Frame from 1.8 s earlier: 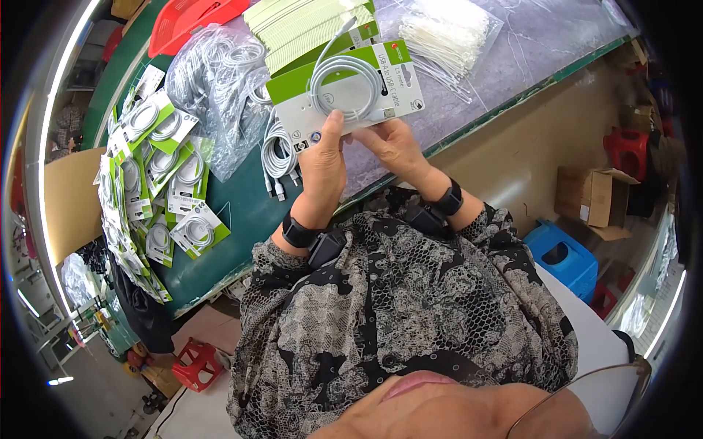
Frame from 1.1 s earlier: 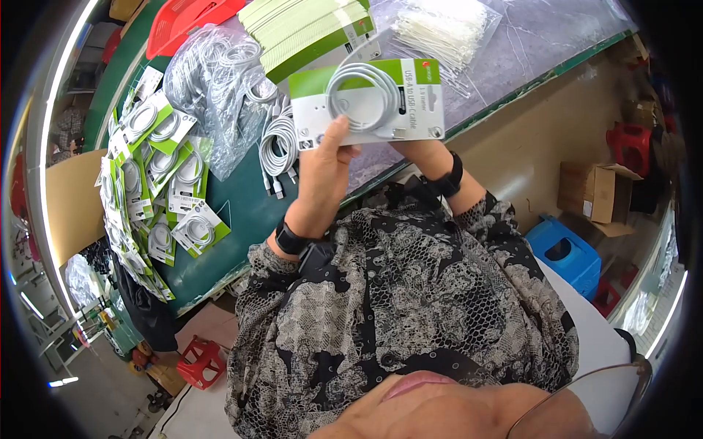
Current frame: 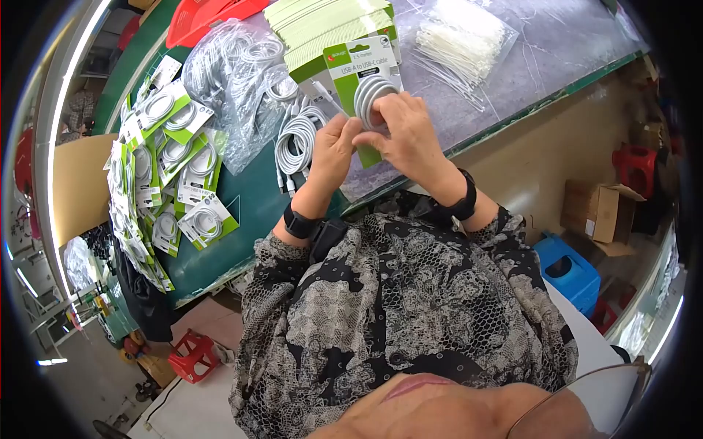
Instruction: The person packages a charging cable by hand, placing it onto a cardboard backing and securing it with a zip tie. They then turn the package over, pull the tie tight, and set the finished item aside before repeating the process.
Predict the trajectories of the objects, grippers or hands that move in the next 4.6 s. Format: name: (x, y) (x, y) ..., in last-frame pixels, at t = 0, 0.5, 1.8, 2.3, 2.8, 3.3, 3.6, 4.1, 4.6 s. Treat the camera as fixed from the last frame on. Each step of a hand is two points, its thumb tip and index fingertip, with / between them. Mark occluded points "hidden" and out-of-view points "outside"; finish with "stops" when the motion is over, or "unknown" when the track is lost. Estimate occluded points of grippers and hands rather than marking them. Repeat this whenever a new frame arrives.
green and white cardboard backing card: (366, 90) (354, 83) (359, 118) (350, 118) (354, 112) (363, 114) (361, 117) (367, 127) (351, 121)
coiled white charging cable: (376, 102) (377, 104) (376, 118) (363, 115) (367, 111) (378, 111) (376, 111) (381, 122) (368, 114)
left hand: (352, 122)/(361, 129) (350, 120)/(359, 121) (358, 131)/(353, 111) (347, 124)/(344, 106) (345, 122)/(360, 112) (347, 125)/(367, 110) (358, 134)/(364, 118) (361, 137)/(369, 121) (348, 136)/(352, 120)
right hand: (366, 130)/(377, 113) (378, 133)/(382, 122) (384, 130)/(387, 96) (386, 127)/(385, 102) (380, 146)/(376, 135) (391, 133)/(388, 124) (390, 136)/(385, 126) (386, 142)/(382, 135) (392, 123)/(394, 117)

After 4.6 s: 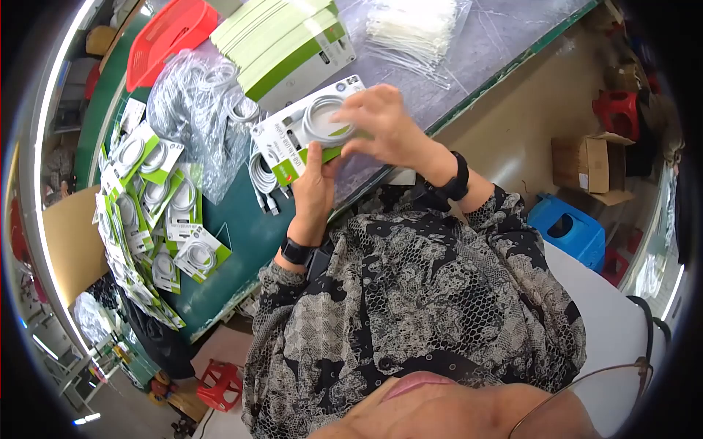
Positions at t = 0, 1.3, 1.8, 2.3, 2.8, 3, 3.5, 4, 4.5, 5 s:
green and white cardboard backing card: (313, 128) (309, 83) (323, 69) (298, 27) (279, 33) (279, 33) (334, 52) (307, 63) (347, 105) (376, 104)
coiled white charging cable: (328, 119) (306, 81) (304, 73) (282, 45) (305, 47) (313, 49) (332, 52) (316, 56) (355, 99) hidden
white zip tie: hidden hidden hidden (340, 33) (330, 29) (329, 31) (325, 37) (322, 44) (319, 51) (351, 45)
white zip tie: hidden hidden (403, 53) (351, 77) (317, 72) (316, 73) (330, 103) (328, 106) (329, 78) hidden
left hand: (314, 145)/(315, 127) (282, 112)/(289, 94) (281, 101)/(302, 87) (280, 69)/(298, 60) (276, 73)/(290, 64) (277, 74)/(289, 64) (298, 81)/(320, 64) (296, 91)/(308, 73) (334, 110)/(318, 89) (353, 117)/(345, 89)
right hand: (354, 122)/(355, 116) (423, 67)/(421, 68) (420, 62)/(424, 59) (376, 74)/(376, 70) (335, 70)/(333, 65) (330, 73)/(328, 68) (356, 79)/(352, 61) (368, 103)/(364, 88) (357, 108)/(352, 103) (354, 109)/(349, 94)

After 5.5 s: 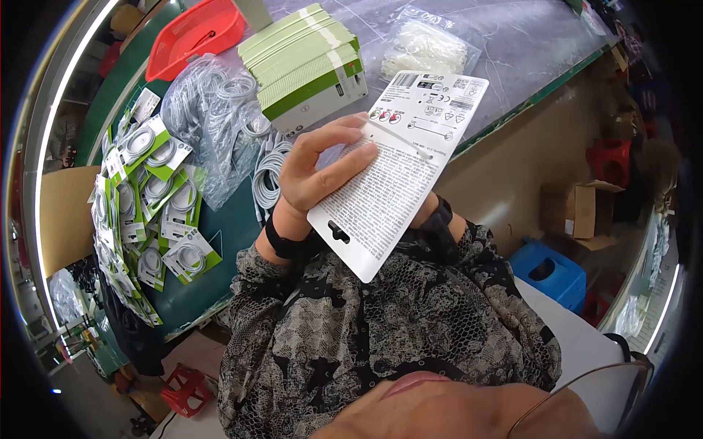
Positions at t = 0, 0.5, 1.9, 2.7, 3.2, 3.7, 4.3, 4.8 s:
green and white cardboard backing card: (398, 167) (399, 167) (341, 114) (388, 161) (364, 113) (357, 115) (357, 121) (359, 127)
white zip tie: (398, 137) (401, 139) (355, 96) hidden hidden hidden hidden hidden
white zip tie: hidden hidden (372, 126) (363, 140) (358, 147) (366, 136) (364, 143) hidden
left hand: (373, 170)/(378, 150) (377, 171)/(381, 150) (339, 140)/(329, 122) (365, 163)/(363, 146) (336, 137)/(353, 122) (330, 137)/(343, 124) (335, 135)/(343, 130) (356, 143)/(353, 137)
right hand: (374, 128)/(347, 125) (368, 128)/(334, 132) (389, 136)/(389, 124) (385, 143)/(391, 129) (378, 123)/(381, 95) (373, 143)/(369, 125) (378, 129)/(372, 109) (396, 115)/(403, 74)

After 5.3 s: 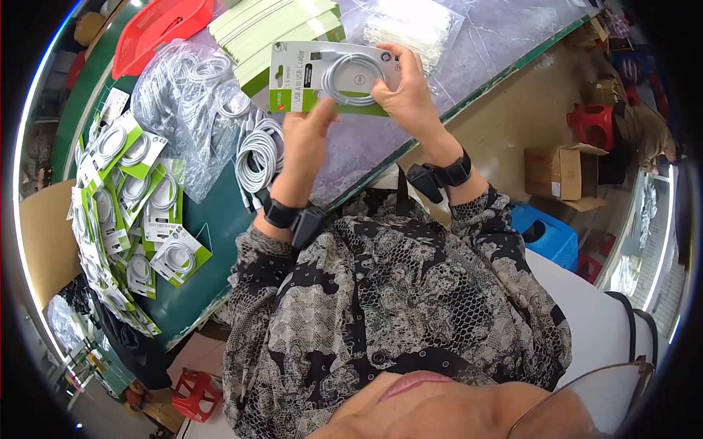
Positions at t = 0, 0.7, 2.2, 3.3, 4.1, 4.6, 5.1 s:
green and white cardboard backing card: (335, 78) (350, 64) (270, 101) (321, 81) (323, 59) (335, 67) (324, 69)
coiled white charging cable: (354, 79) (367, 66) (284, 116) (318, 87) (321, 79) (323, 73) (327, 77)
white zip tie: hidden hidden hidden hidden (361, 40) (366, 9) (376, 18)
white zip tie: hidden hidden hidden (396, 62) (330, 96) (358, 87) (384, 80)
left hand: (331, 101)/(325, 89) (349, 101)/(330, 65) (297, 135)/(284, 113) (311, 116)/(321, 91) (305, 96)/(321, 84) (305, 100)/(323, 93) (324, 100)/(327, 77)
right hand: (379, 81)/(382, 46) (393, 87)/(408, 48) (354, 113)/(356, 93) (399, 57)/(400, 53) (349, 96)/(350, 87) (348, 102)/(346, 95) (395, 91)/(401, 81)

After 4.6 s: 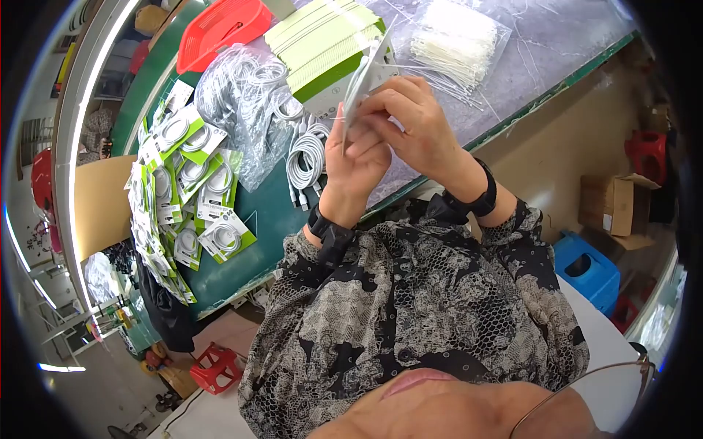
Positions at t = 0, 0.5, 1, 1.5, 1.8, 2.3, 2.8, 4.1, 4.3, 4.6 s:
green and white cardboard backing card: (366, 82) (360, 83) (367, 72) (434, 147) (442, 171) (450, 183) (447, 195) (354, 72) (362, 72) (386, 73)
coiled white charging cable: (355, 88) (363, 91) (380, 88) hidden hidden hidden hidden (374, 94) (377, 95) (389, 89)
white zip tie: (391, 27) (399, 36) (407, 47) (416, 59) (439, 74) (450, 88) (463, 113) hidden hidden hidden
white zip tie: hidden hidden hidden (327, 134) (336, 155) (342, 170) (340, 187) hidden hidden (318, 104)
white zip tie: (385, 102) (411, 95) (399, 116) hidden hidden hidden hidden (372, 112) stops
left hand: (340, 111)/(353, 106) (358, 112)/(364, 90) (376, 121)/(366, 100) (378, 131)/(378, 114) (381, 142)/(382, 124) (388, 148)/(389, 132) (397, 159)/(395, 144) (374, 123)/(357, 101) (377, 124)/(357, 102) (378, 128)/(357, 104)
right hand: (376, 116)/(371, 109) (423, 106)/(425, 96) (400, 123)/(398, 121) (424, 137)/(407, 113) (485, 160)/(448, 147) (472, 139)/(434, 133) (427, 109)/(397, 107) (385, 110)/(383, 101) stops

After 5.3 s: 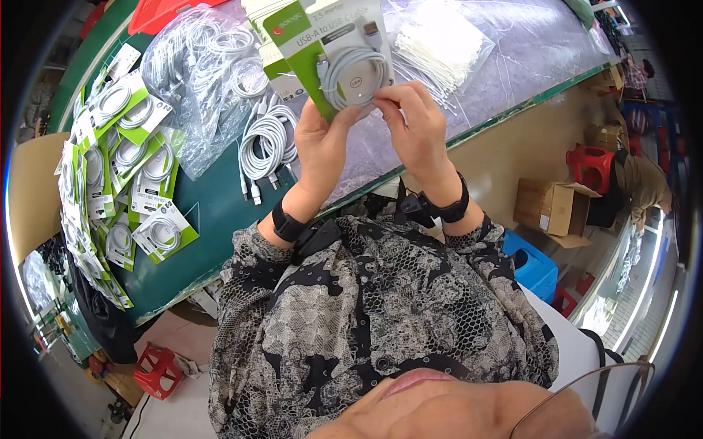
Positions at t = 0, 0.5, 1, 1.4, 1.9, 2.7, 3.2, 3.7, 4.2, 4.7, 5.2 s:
green and white cardboard backing card: (335, 55) (326, 65) (329, 63) (331, 62) (332, 64) (334, 67) (425, 148) (411, 111) (338, 81) (336, 68) (332, 65)
coiled white charging cable: (354, 78) (343, 80) (348, 82) (348, 83) (350, 85) (352, 87) (350, 91) (348, 94) (345, 98) (345, 88) (333, 86)
white zip tie: hidden hidden hidden hidden hidden hidden (327, 140) (316, 110) hidden hidden hidden
white zip tie: (370, 103) (358, 99) (362, 103) (360, 104) (355, 106) (362, 108) (360, 118) (359, 129) (358, 141) (358, 117) hidden
right hand: (381, 104)/(379, 91) (377, 113)/(367, 100) (384, 112)/(374, 101) (382, 115)/(371, 102) (377, 117)/(366, 105) (380, 118)/(372, 106) (379, 121)/(381, 108) (377, 128)/(381, 104) (380, 109)/(364, 84) (378, 107)/(378, 85) (350, 137)/(345, 128)

